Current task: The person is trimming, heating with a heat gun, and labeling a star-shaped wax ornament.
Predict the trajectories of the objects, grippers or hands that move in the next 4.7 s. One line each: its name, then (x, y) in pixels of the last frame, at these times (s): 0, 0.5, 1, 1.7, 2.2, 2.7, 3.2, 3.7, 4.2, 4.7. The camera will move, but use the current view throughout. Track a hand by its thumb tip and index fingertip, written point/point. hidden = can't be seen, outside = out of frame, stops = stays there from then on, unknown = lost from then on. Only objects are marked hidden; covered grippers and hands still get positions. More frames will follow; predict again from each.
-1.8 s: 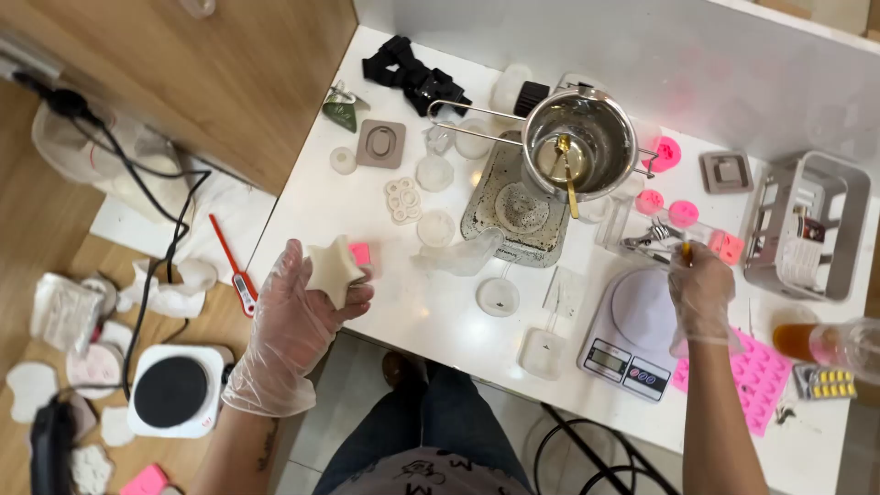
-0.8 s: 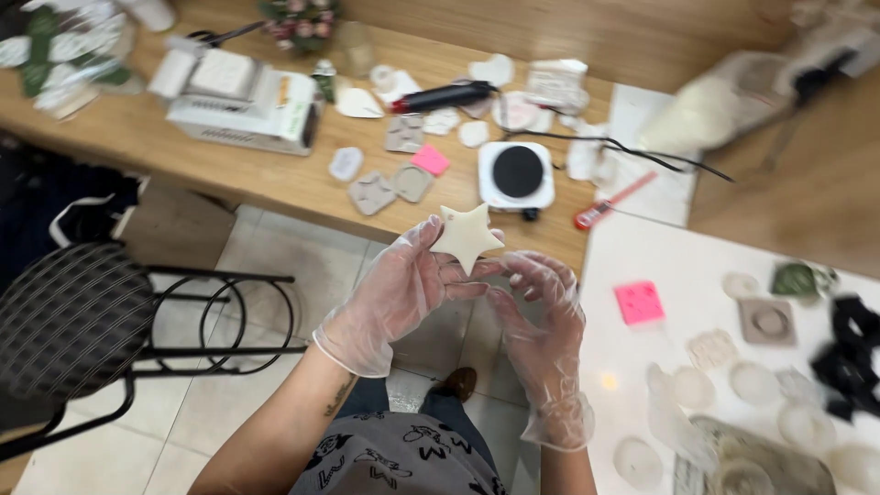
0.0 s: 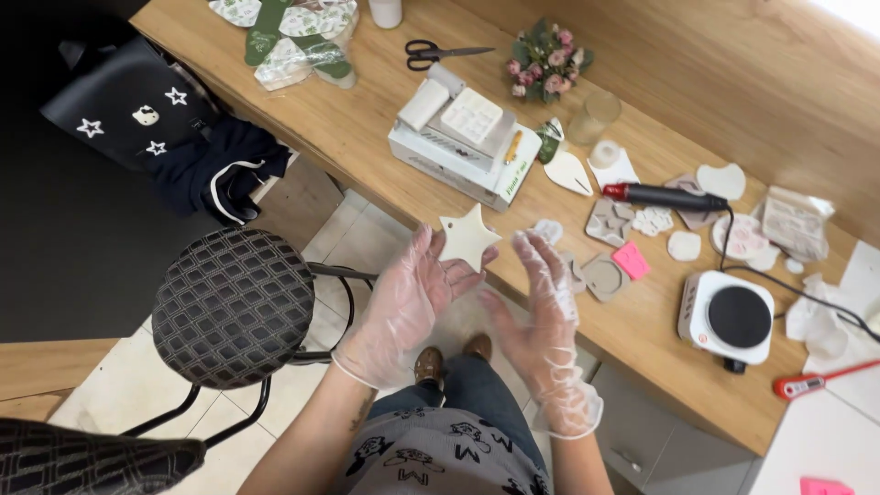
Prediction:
star-shaped wax ornament: (467, 237) (477, 163) (558, 116) (570, 135) (560, 154) (555, 176) (566, 177) (562, 173) (567, 178) (562, 195)
left hand: (420, 215)/(445, 232) (428, 154)/(461, 164) (522, 101)/(534, 111) (567, 118)/(568, 121) (565, 106)/(568, 139) (553, 127)/(558, 170) (544, 117)/(556, 162) (543, 135)/(550, 169) (549, 133)/(543, 158) (537, 160)/(538, 179)
right hand: (480, 290)/(516, 234) (461, 197)/(496, 125) (565, 128)/(561, 120) (534, 144)/(555, 139) (542, 163)/(618, 154) (523, 173)/(585, 147) (538, 185)/(590, 168) (536, 174)/(606, 147) (729, 387)/(748, 400) (716, 352)/(728, 353)

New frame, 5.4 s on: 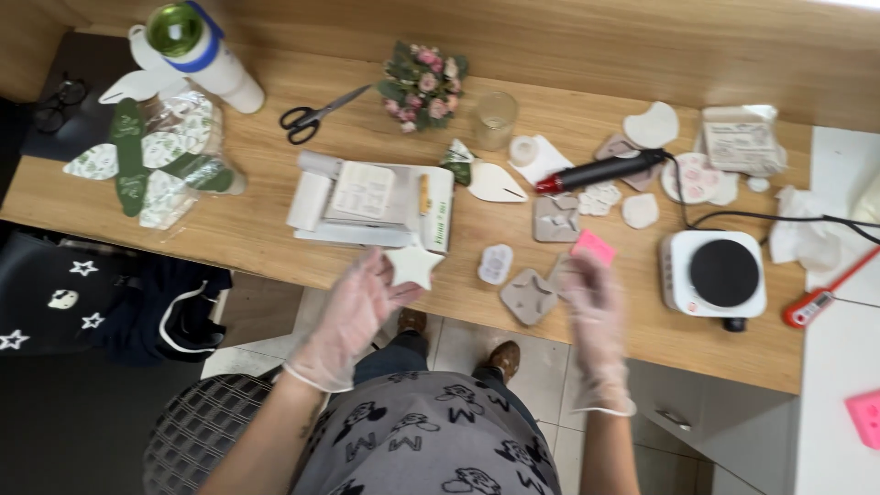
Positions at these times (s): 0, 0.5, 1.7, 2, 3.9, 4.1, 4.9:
star-shaped wax ornament: (413, 264) (391, 236) (468, 223) (453, 220) (434, 222) (434, 225) (381, 222)
white handheld fan: (311, 193) (311, 193) (311, 193) (326, 202) hidden hidden hidden
left hand: (377, 234)/(405, 246) (353, 209)/(388, 208) (333, 214)/(315, 185) (365, 233)/(330, 193) unknown
right hand: (567, 279)/(581, 252) (413, 235)/(415, 228) (484, 225)/(487, 222) (470, 222)/(472, 220) (458, 223)/(456, 222) (456, 227)/(456, 222) (403, 232)/(409, 217)

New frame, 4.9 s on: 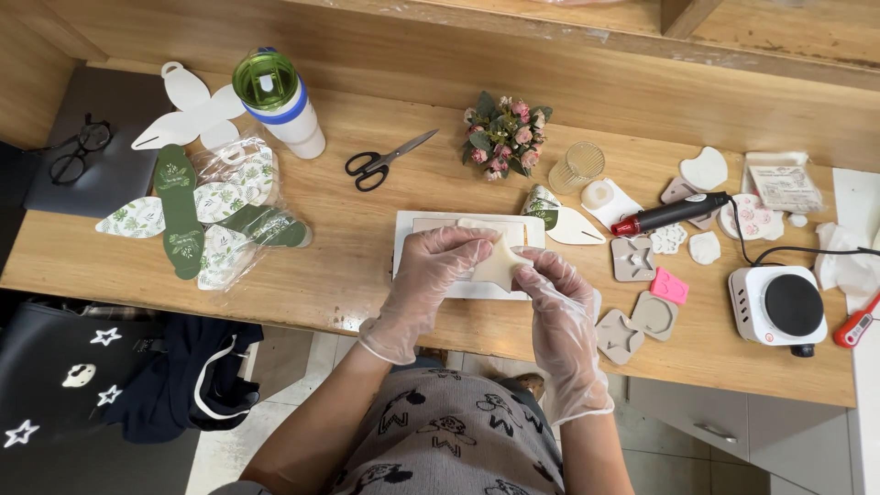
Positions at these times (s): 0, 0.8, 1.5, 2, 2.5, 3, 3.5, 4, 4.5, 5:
star-shaped wax ornament: (499, 261) (494, 268) (430, 236) (430, 244) (435, 244) (431, 244) (434, 249) (434, 253) (432, 250) (433, 243)
wooden-handled awl: (529, 235) (529, 235) (529, 235) (529, 235) (529, 235) (529, 235) (529, 235) (529, 235) (527, 237) (537, 252)
white multi-cavity silicone mold: (474, 227) (474, 227) (474, 227) (473, 239) (484, 243) (487, 243) (498, 255) stops
left hand: (493, 248)/(491, 236) (481, 228)/(485, 245) (425, 230)/(417, 212) (426, 240)/(423, 225) (427, 241)/(425, 233) (415, 225)/(414, 233) (436, 247)/(427, 205) (440, 278)/(431, 229) (441, 276)/(432, 228) (437, 260)/(427, 223)
right hand: (518, 270)/(521, 254) (519, 267)/(514, 259) (500, 259)/(520, 225) (476, 279)/(492, 196) (488, 284)/(499, 199) (487, 287)/(507, 197) (504, 273)/(538, 230) (521, 273)/(542, 239) (519, 257)/(526, 254) (521, 267)/(527, 264)

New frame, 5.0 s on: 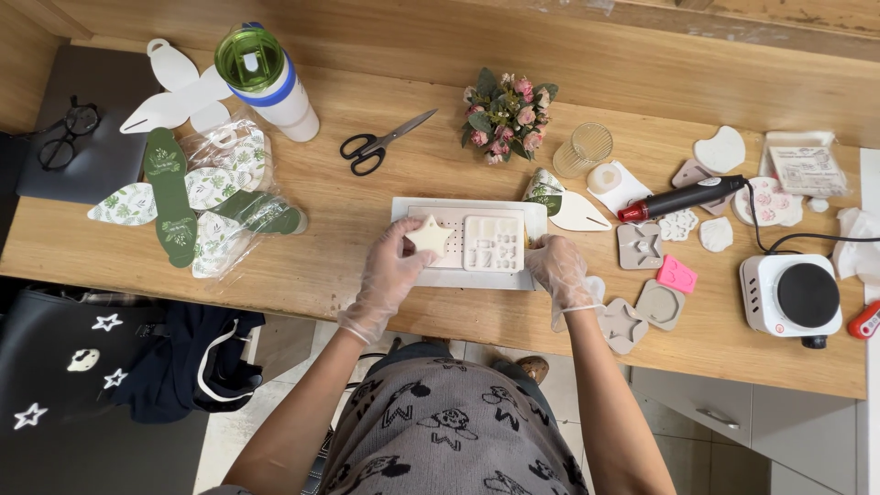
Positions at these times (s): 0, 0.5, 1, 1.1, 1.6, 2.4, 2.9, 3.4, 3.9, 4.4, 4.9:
star-shaped wax ornament: (430, 237) (496, 236) (520, 239) (520, 239) (526, 242) (525, 245) (526, 245) (531, 227) (538, 226) stops
wooden-handled awl: (538, 243) (636, 298) (620, 338) (620, 340) (623, 294) (631, 343) (632, 317) (623, 312) (624, 317) (621, 319) (617, 323)
left hand: (435, 253)/(423, 216) (480, 248)/(483, 215) (505, 261)/(510, 218) (506, 262)/(501, 191) (525, 275)/(530, 266) (503, 262)/(520, 190) (506, 252)/(517, 184) (509, 231)/(525, 165) (512, 232)/(529, 165) stops
right hand: (522, 257)/(529, 253) (587, 268)/(592, 257) (557, 282)/(575, 296) (555, 284)/(574, 295) (552, 280)/(560, 279) (552, 283)/(572, 290) (562, 264)/(580, 272) (561, 261)/(576, 266) (562, 266)/(578, 267) (561, 266)/(576, 270) (575, 257)/(569, 278)

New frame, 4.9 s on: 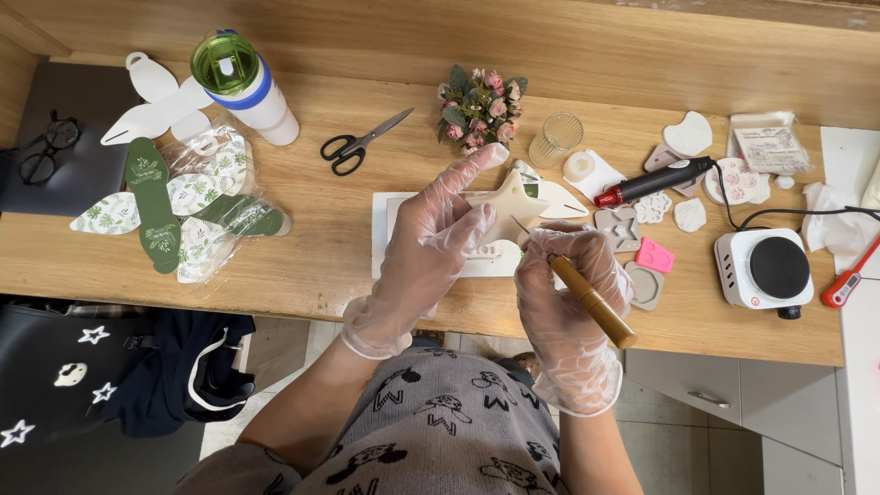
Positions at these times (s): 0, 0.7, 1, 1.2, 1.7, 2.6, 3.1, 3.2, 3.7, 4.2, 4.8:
wooden-handled awl: (584, 293) (580, 293) (576, 293) (575, 293) (573, 291) (569, 288) (567, 288) (567, 288) (558, 291) (552, 299) (633, 279)
left hand: (490, 212)/(496, 148) (486, 214)/(493, 158) (489, 214)/(495, 164) (489, 214)/(496, 162) (486, 215)/(496, 162) (488, 215)/(496, 165) (490, 215)/(498, 166) (490, 216)/(498, 167) (495, 222)/(495, 167) (489, 214)/(488, 154) (489, 202)/(491, 165)
right hand: (544, 235)/(538, 254) (544, 230)/(536, 254) (542, 229)/(532, 256) (542, 227)/(531, 257) (538, 226)/(531, 257) (536, 226)/(526, 254) (533, 230)/(525, 252) (532, 229)/(524, 250) (530, 232)/(521, 256) (519, 237)/(531, 268) (562, 247)/(578, 246)

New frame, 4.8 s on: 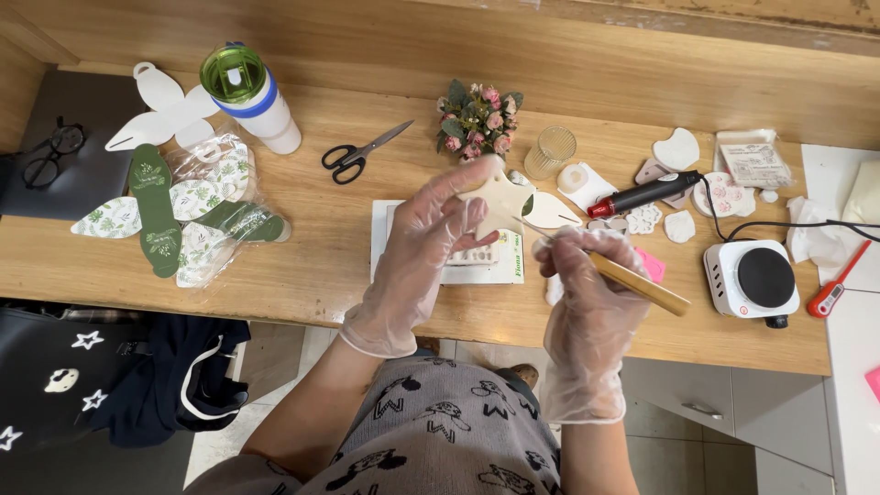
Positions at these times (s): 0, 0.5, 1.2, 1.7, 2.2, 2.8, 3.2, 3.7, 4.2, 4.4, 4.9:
star-shaped wax ornament: (498, 202) (519, 198) (354, 240) (291, 165) (450, 155) (568, 177) (577, 181) (596, 170) stops
wooden-handled awl: (622, 276) (608, 231) (243, 49) outside (585, 200) (631, 258) (611, 263) (606, 236) (627, 221) (622, 221) (616, 223)
left hand: (484, 201)/(485, 167) (492, 217)/(493, 211) (325, 253)/(334, 238) (288, 193)/(253, 127) (444, 185)/(437, 112) (556, 210)/(557, 142) (560, 207)/(562, 145) (584, 197)/(590, 131) (589, 200)/(599, 142) stops
right hand: (554, 246)/(569, 245) (535, 225)/(545, 224) (271, 26)/outside outside (509, 176)/(517, 163) (585, 214)/(595, 201) (601, 197)/(606, 198) (597, 201)/(597, 197) (600, 198)/(602, 197) (598, 199)/(598, 200) (593, 198)/(591, 199)

